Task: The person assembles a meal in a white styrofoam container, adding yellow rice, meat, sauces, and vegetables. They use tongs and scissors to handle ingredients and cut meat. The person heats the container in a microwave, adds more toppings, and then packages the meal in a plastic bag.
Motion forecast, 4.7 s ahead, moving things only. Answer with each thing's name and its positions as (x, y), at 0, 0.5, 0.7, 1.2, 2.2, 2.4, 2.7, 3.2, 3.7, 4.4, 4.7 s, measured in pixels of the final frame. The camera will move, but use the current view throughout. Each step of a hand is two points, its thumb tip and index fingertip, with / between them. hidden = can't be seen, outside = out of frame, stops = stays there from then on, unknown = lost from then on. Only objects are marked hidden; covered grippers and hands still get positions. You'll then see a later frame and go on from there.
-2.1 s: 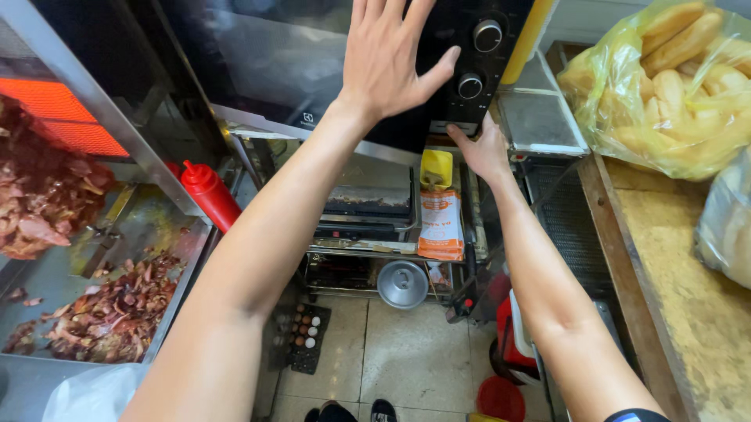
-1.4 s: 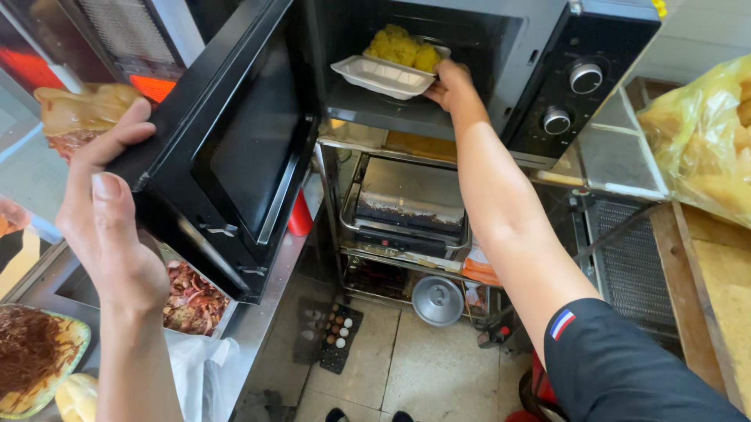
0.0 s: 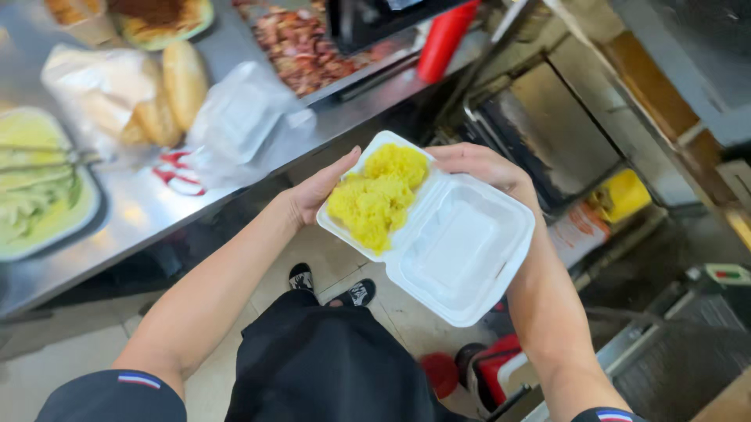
white styrofoam container with yellow rice: (422, 225) (31, 156) outside outside outside outside outside outside outside outside outside
left hand: (354, 146)/(392, 172) outside outside outside outside outside outside outside outside outside outside
right hand: (434, 163)/(407, 157) (120, 220)/(109, 195) outside outside outside outside outside outside outside outside outside

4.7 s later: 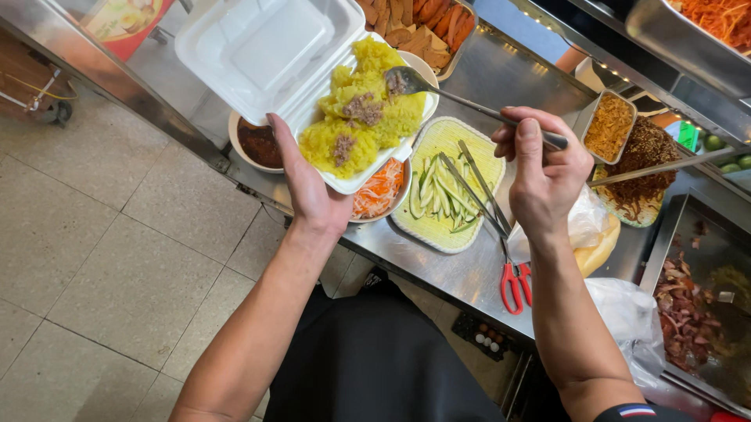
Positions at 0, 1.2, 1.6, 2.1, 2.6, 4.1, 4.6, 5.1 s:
white styrofoam container with yellow rice: (311, 80) (292, 105) (415, 120) (682, 288) outside outside (679, 328) (639, 279)
metal pâté spoon: (469, 104) (416, 99) hidden hidden hidden hidden (397, 85) (397, 85)
left hand: (273, 121)/(315, 86) (250, 146)/(293, 112) (367, 139)/(404, 118) (650, 261)/(664, 283) outside outside (660, 326)/(672, 311) (613, 278)/(629, 265)
right hand: (522, 121)/(507, 113) (451, 108)/(443, 100) (488, 142)/(504, 122) outside outside outside outside/(737, 383) outside

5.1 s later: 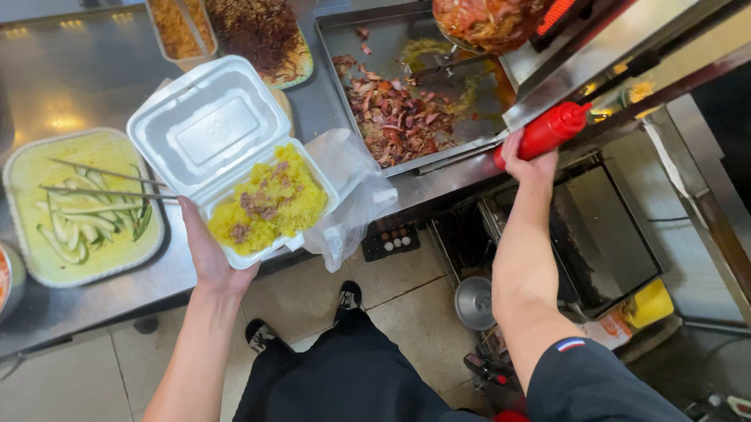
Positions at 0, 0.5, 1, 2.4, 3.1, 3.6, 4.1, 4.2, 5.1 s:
white styrofoam container with yellow rice: (232, 166) (191, 196) (170, 224) (184, 211) (274, 132) (71, 203) outside outside outside
red squeeze bottle: (542, 132) (196, 299) (18, 387) (391, 162) (534, 135) (541, 157) (541, 157) (541, 157) hidden
metal tongs: (108, 184) (108, 184) (108, 184) (108, 184) (108, 184) (111, 193) (113, 201) (130, 199) outside
left hand: (180, 194)/(224, 161) (128, 228)/(195, 188) (105, 257)/(180, 220) (117, 243)/(184, 204) (217, 155)/(270, 123) (8, 262)/(62, 195) outside outside outside
right hand: (553, 127)/(518, 126) (424, 189)/(413, 146) (211, 298)/(221, 258) (367, 182)/(375, 154) (543, 137)/(516, 128) (425, 120)/(413, 113) (139, 247)/(137, 223) (152, 232)/(148, 206) outside

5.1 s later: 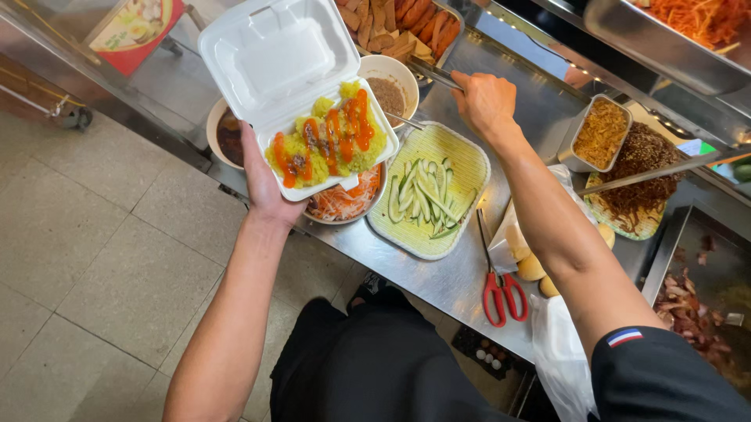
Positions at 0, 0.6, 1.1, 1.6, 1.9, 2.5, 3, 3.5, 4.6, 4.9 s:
white styrofoam container with yellow rice: (299, 100) (313, 75) (291, 57) (278, 45) (281, 45) (292, 41) (291, 46) (264, 44) (292, 42) (271, 37)
metal tongs: (437, 74) (407, 108) (402, 49) (434, 45) (443, 50) (429, 45) (432, 32) (388, 16) (456, 32) (458, 28)
brown meat slice: hidden (325, 109) (284, 107) (274, 96) (277, 97) (292, 90) (294, 97) (270, 101) (288, 102) (269, 100)
pale pork roll slice: hidden hidden hidden hidden (397, 22) outside (319, 76) (292, 76) (317, 79) (296, 73)
brown meat slice: hidden hidden hidden hidden hidden hidden hidden hidden (342, 60) (320, 54)
left hand: (244, 119)/(289, 92) (264, 88)/(316, 74) (244, 68)/(297, 59) (233, 62)/(282, 48) (236, 61)/(283, 49) (247, 60)/(296, 46) (243, 67)/(291, 52) (221, 75)/(272, 58) (241, 72)/(284, 56) (220, 72)/(267, 57)
right hand: (454, 94)/(454, 78) (456, 122)/(444, 102) (441, 89)/(442, 58) (454, 67)/(461, 44) (456, 66)/(461, 53) (462, 79)/(459, 64) (446, 62)/(459, 38) (399, 40)/(407, 22) (460, 50)/(474, 39) (462, 45)/(475, 38)

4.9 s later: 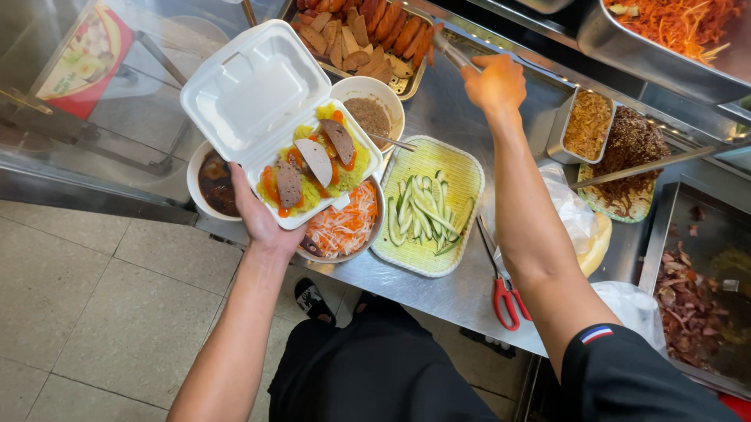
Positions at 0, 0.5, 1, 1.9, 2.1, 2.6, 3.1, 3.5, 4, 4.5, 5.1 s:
white styrofoam container with yellow rice: (282, 127) (282, 120) (348, 139) (484, 232) (482, 235) (507, 259) stops
metal tongs: (455, 55) (438, 60) (465, 102) (592, 282) (569, 280) (545, 287) (534, 269) (552, 274) (613, 240) (621, 252) hidden
red-handled scissors: (502, 288) (502, 288) (502, 288) (502, 288) (502, 288) (502, 288) (502, 288) (502, 288) (502, 288) (570, 319) (602, 415)
brown meat slice: (289, 185) (286, 179) (336, 199) (454, 256) (444, 254) (471, 280) stops
pale pork roll slice: (315, 161) (313, 157) (371, 189) (483, 264) (472, 266) (499, 290) stops
brown meat slice: (338, 141) (337, 138) (400, 178) (507, 272) (495, 278) (524, 299) stops
red sausage strips: hidden (422, 59) (441, 76) (538, 231) (512, 239) (495, 272) (479, 243) (463, 244) (494, 237) (485, 241) (501, 251)
left hand: (232, 163)/(273, 133) (231, 152)/(272, 125) (290, 154)/(333, 140) (443, 217)/(449, 226) (443, 224)/(431, 244) (481, 248)/(478, 238) (472, 224)/(469, 228) (456, 231)/(454, 225) (483, 228)/(480, 219) (476, 231)/(472, 224) (488, 242)/(483, 238)
right hand: (462, 71)/(473, 60) (440, 78)/(448, 64) (473, 123)/(478, 114) (603, 309)/(601, 290) (584, 299)/(579, 279) (559, 296)/(551, 274) (549, 283)/(548, 258) (565, 292)/(571, 267) (598, 251)/(623, 255) (519, 306)/(531, 283) (535, 380)/(529, 356)

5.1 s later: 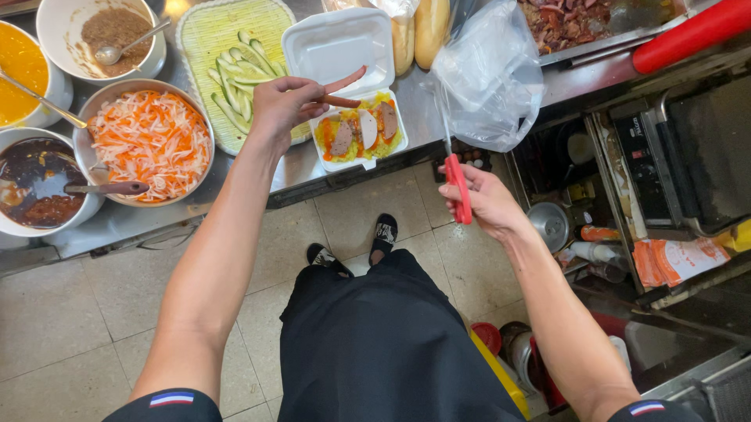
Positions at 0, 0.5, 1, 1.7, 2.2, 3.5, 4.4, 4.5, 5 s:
white styrofoam container with yellow rice: (349, 96) (349, 96) (349, 96) (349, 96) (348, 81) outside outside outside outside
red-handled scissors: (454, 170) (398, 181) (406, 189) (391, 179) (409, 100) (356, 97) stops
brown meat slice: (341, 138) (341, 138) (341, 138) (341, 138) (344, 127) (272, 41) outside stops
pale pork roll slice: (367, 129) (367, 129) (367, 129) (367, 129) (369, 113) (305, 10) outside stops
brown meat slice: (387, 120) (387, 120) (387, 120) (387, 120) (388, 105) outside outside outside outside
red sausage strips: (340, 90) (356, 114) (344, 106) (337, 110) (339, 98) (259, 4) outside stops
left hand: (318, 90)/(316, 89) (347, 107)/(343, 110) (335, 97)/(335, 103) (336, 98)/(319, 92) (307, 102)/(316, 117) (218, 7)/outside outside stops
right hand: (444, 187)/(439, 171) (404, 169)/(382, 185) (410, 177)/(387, 194) (389, 177)/(376, 187) (398, 102)/(407, 87) outside outside outside outside

